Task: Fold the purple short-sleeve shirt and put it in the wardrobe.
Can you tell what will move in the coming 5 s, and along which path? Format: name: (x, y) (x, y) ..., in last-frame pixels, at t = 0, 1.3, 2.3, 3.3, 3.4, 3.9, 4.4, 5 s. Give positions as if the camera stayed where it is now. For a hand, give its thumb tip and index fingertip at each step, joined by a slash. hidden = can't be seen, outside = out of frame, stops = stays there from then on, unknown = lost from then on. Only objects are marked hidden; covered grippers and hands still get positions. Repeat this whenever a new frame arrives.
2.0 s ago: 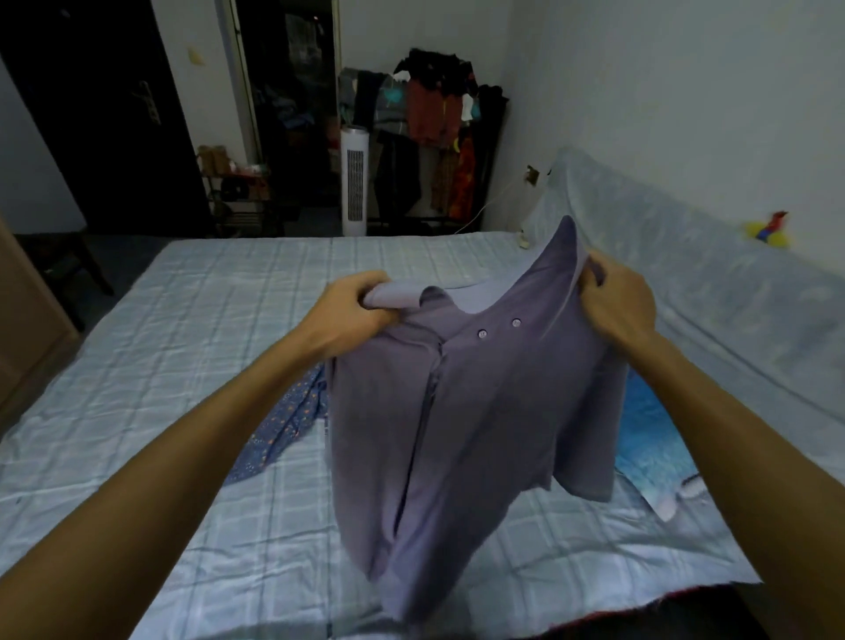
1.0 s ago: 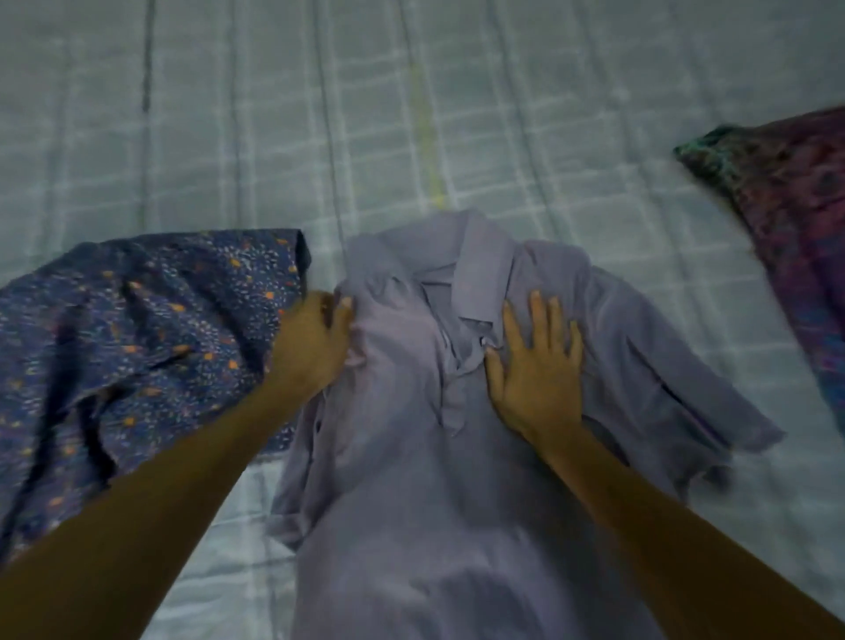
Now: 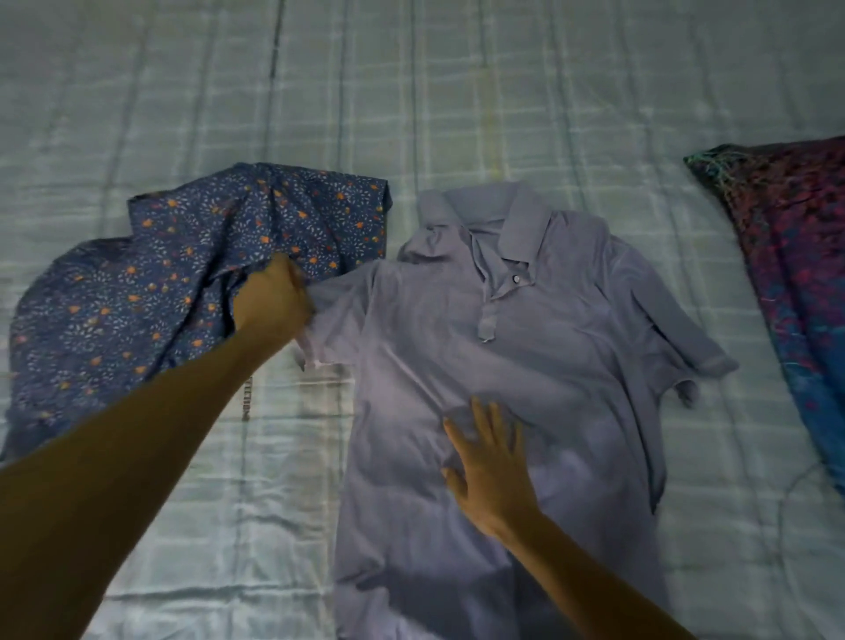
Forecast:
purple short-sleeve polo shirt: (495, 409) (506, 489) (484, 451) (530, 472) (524, 467) (532, 473) (497, 487) (481, 489)
left hand: (290, 275)/(281, 272) outside (330, 347)/(304, 326) (488, 397)/(486, 361) (501, 415)/(490, 361) (511, 420)/(498, 351) (470, 423)/(467, 386) (367, 526)/(341, 485)
right hand: (445, 478)/(449, 426) outside (477, 472)/(477, 433) (642, 387)/(646, 378) (670, 381)/(707, 365) (766, 337)/(744, 352) (526, 444)/(528, 412) (530, 564)/(535, 523)

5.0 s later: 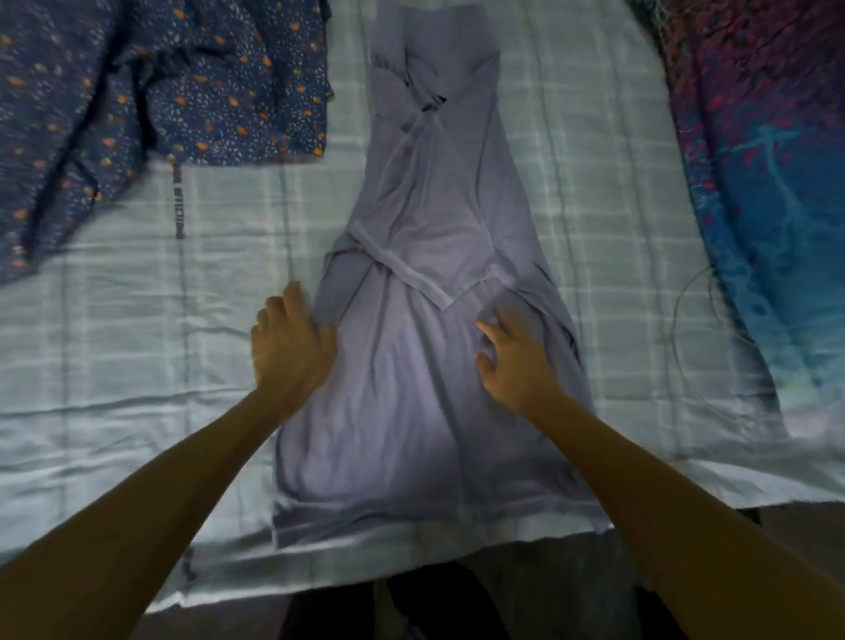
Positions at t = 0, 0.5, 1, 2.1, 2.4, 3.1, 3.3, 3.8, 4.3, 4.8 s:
purple short-sleeve polo shirt: (433, 290) (469, 323) (480, 310) (439, 289) (442, 291) (444, 311) (438, 292) (440, 326) (436, 368) (432, 398)
left hand: (325, 327)/(294, 292) (401, 458)/(393, 441) (456, 460)/(442, 417) (427, 512)/(434, 468) (431, 529)/(434, 464) (419, 443)/(421, 398) (418, 459)/(422, 409) (425, 470)/(412, 474) (428, 470)/(430, 417) (426, 486)/(407, 474)
right hand: (476, 352)/(481, 326) (438, 524)/(438, 492) (574, 458)/(608, 446) (450, 517)/(461, 460) (474, 489)/(467, 468) (473, 434)/(483, 397) (439, 454)/(438, 404) (453, 463)/(461, 464) (440, 489)/(444, 425) (448, 458)/(445, 436)

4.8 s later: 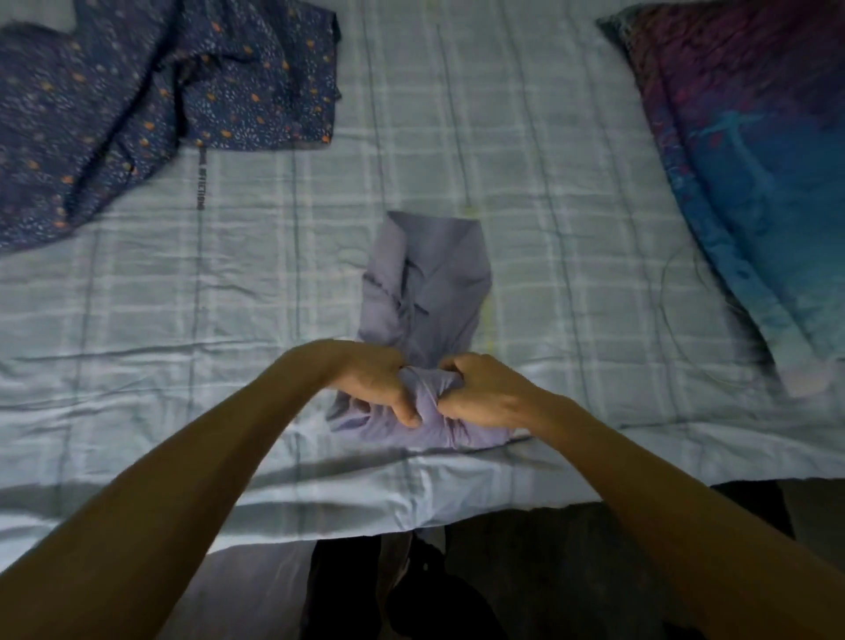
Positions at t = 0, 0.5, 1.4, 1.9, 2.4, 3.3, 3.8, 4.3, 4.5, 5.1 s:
purple short-sleeve polo shirt: (422, 337) (417, 331) (410, 256) (353, 90) hidden hidden hidden hidden hidden hidden
left hand: (416, 418)/(398, 409) (376, 424)/(391, 362) (413, 311)/(408, 248) (320, 187)/(340, 150) unknown
right hand: (439, 395)/(436, 379) (433, 427)/(426, 376) (413, 322)/(427, 245) (403, 191)/(376, 131) unknown

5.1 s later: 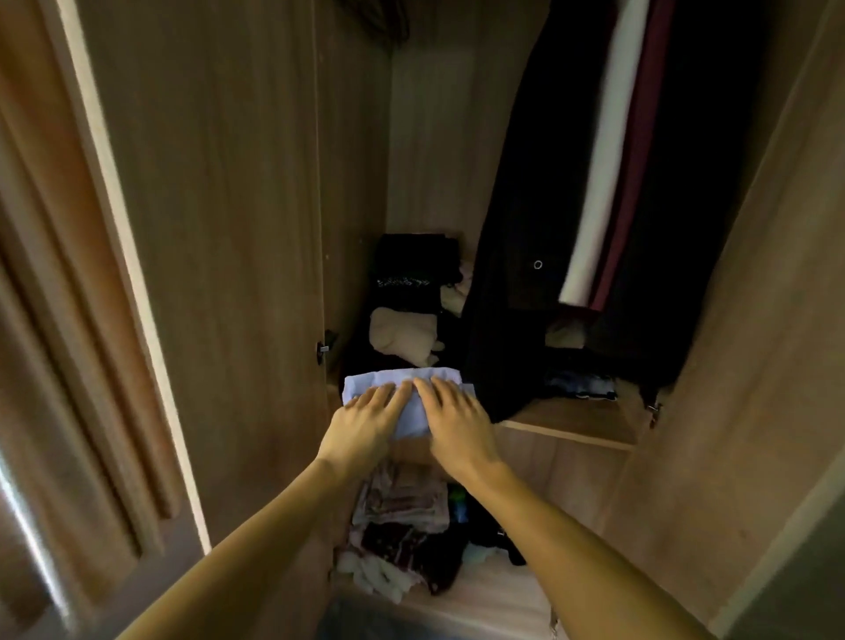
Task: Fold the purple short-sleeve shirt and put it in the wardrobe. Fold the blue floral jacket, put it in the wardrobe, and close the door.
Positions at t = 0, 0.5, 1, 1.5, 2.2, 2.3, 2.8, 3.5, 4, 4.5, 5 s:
purple short-sleeve polo shirt: (408, 396) (421, 288) (419, 315) (413, 309) (399, 328) (399, 328) hidden hidden hidden hidden hidden
left hand: (382, 434)/(402, 385) (398, 318)/(407, 292) (402, 392)/(397, 334) (402, 347)/(395, 309) (435, 468)/(430, 453) (449, 518)/(445, 499) outside unknown
right hand: (432, 441)/(420, 387) (429, 321)/(428, 287) (409, 365)/(418, 315) (403, 350)/(407, 317) (464, 471)/(472, 452) (488, 522)/(497, 507) outside unknown

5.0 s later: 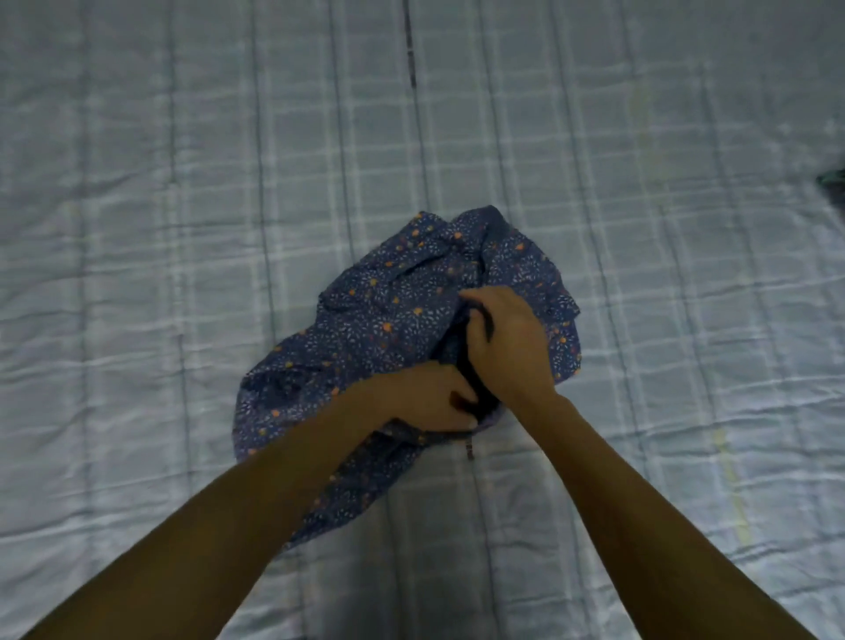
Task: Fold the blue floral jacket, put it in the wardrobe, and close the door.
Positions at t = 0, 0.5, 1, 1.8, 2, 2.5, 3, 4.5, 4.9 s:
blue floral jacket: (403, 343) (414, 357) (407, 340) outside outside outside hidden outside outside
left hand: (467, 415)/(448, 422) (387, 298)/(340, 255) (374, 262)/(394, 241) unknown
right hand: (478, 308)/(468, 294) (465, 346)/(463, 343) (443, 314)/(453, 272) unknown

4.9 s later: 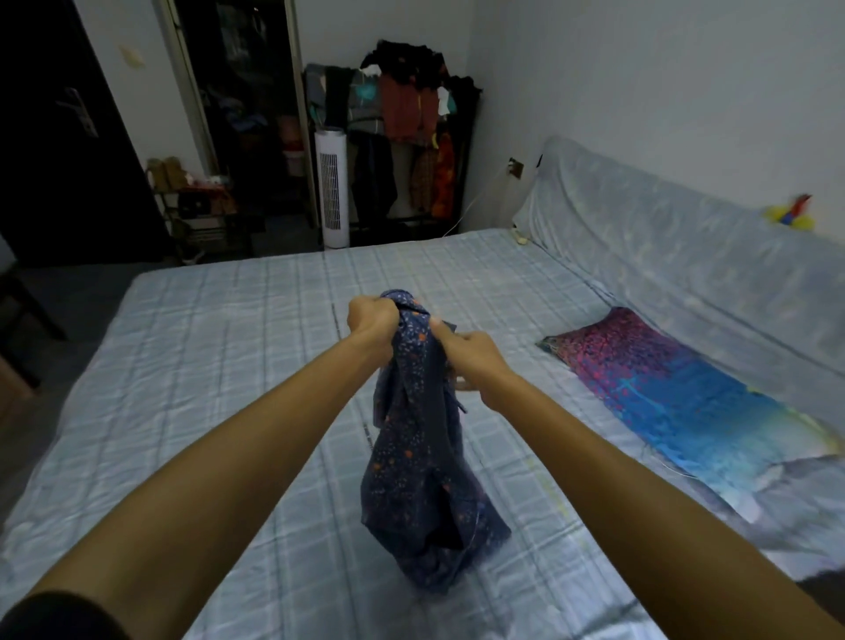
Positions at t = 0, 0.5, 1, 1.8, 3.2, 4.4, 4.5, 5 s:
blue floral jacket: (422, 449) (429, 412) (403, 388) (359, 346) (462, 471) (399, 486) (388, 487) (385, 495)
left hand: (382, 310)/(394, 312) (374, 278)/(380, 285) (396, 209)/(397, 202) (344, 138)/(344, 135) (412, 281)/(378, 316) (286, 465)/(284, 459) (249, 455)/(241, 447) (395, 549)/(385, 521)
right hand: (425, 320)/(436, 358) (455, 256)/(451, 277) (421, 131)/(422, 153) (430, 175)/(415, 177) (485, 276)/(498, 299) (405, 481)/(407, 465) (405, 485)/(408, 472) (462, 512)/(482, 478)

